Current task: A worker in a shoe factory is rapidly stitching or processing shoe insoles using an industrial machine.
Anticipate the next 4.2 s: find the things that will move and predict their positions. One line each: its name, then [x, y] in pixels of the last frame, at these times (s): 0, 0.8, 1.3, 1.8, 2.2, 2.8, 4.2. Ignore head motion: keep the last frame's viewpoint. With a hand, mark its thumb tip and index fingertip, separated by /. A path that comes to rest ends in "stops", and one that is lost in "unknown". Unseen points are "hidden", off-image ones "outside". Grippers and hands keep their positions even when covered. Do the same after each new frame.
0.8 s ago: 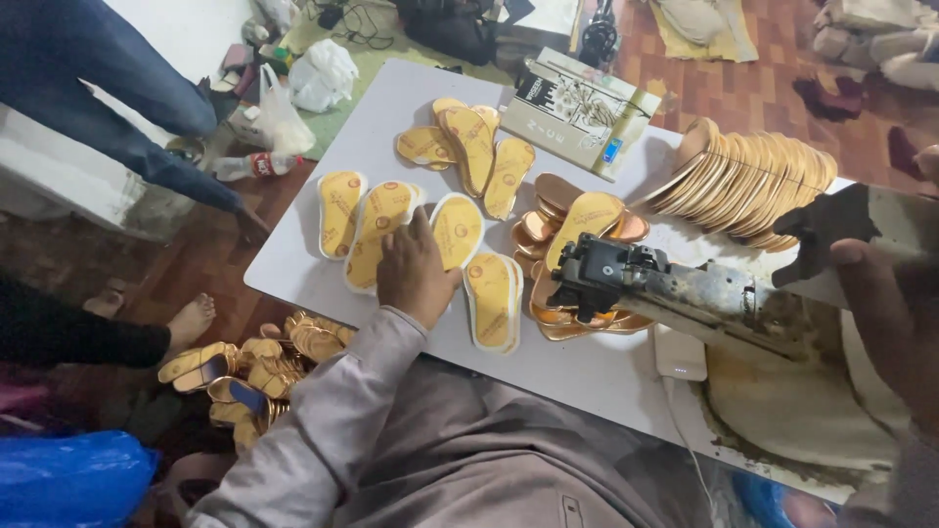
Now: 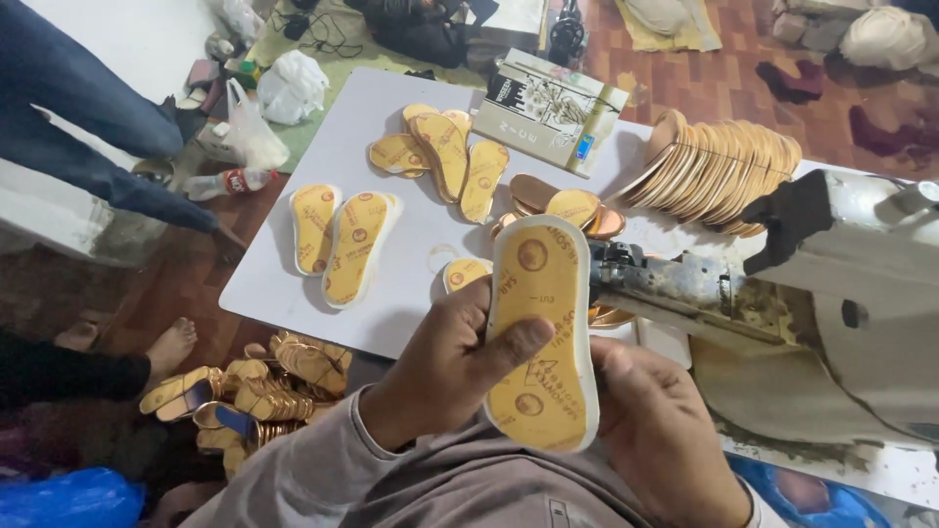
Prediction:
yellow printed shoe insole: [541, 331] [607, 314] [601, 271] [607, 290] [573, 258] [589, 268] [537, 237]
left hand: [545, 327]/[556, 314] [613, 354]/[567, 334] [593, 280]/[588, 247] [531, 316]/[560, 294] [567, 273]/[563, 248] [588, 274]/[555, 249] [548, 240]/[443, 187]
right hand: [601, 356]/[564, 347] [633, 347]/[625, 352] [841, 310]/[818, 275] [612, 355]/[625, 306] [692, 321]/[752, 257] [804, 231]/[876, 135] [806, 227]/[863, 149]

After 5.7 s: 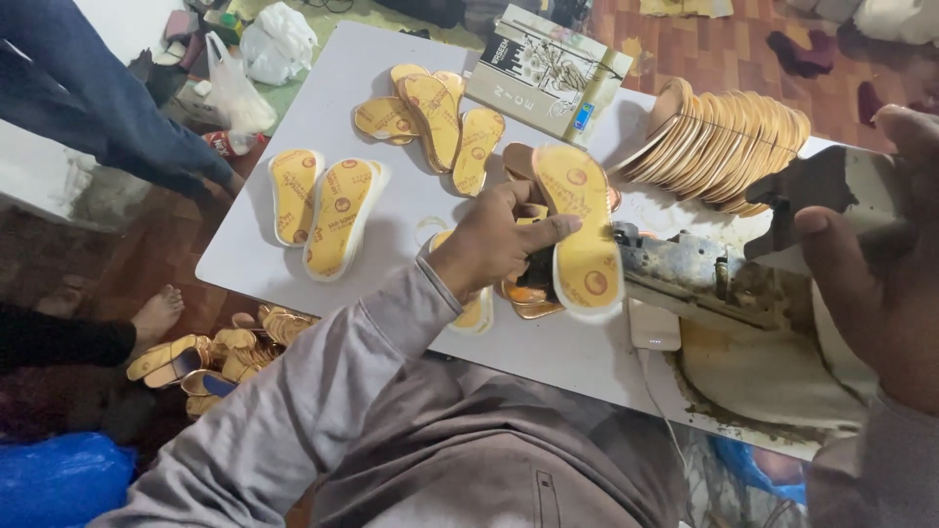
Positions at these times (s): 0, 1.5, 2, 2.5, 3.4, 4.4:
yellow printed shoe insole: [580, 230] [577, 229] [536, 277] [586, 256] [651, 353] [854, 489]
left hand: [575, 221]/[572, 207] [603, 231]/[598, 217] [599, 226]/[561, 227] [587, 221]/[560, 183] outside/[764, 493] outside
right hand: [815, 211]/[883, 121] [816, 213]/[889, 124] [808, 217]/[873, 129] [816, 209]/[880, 126] [738, 470]/[776, 447] outside

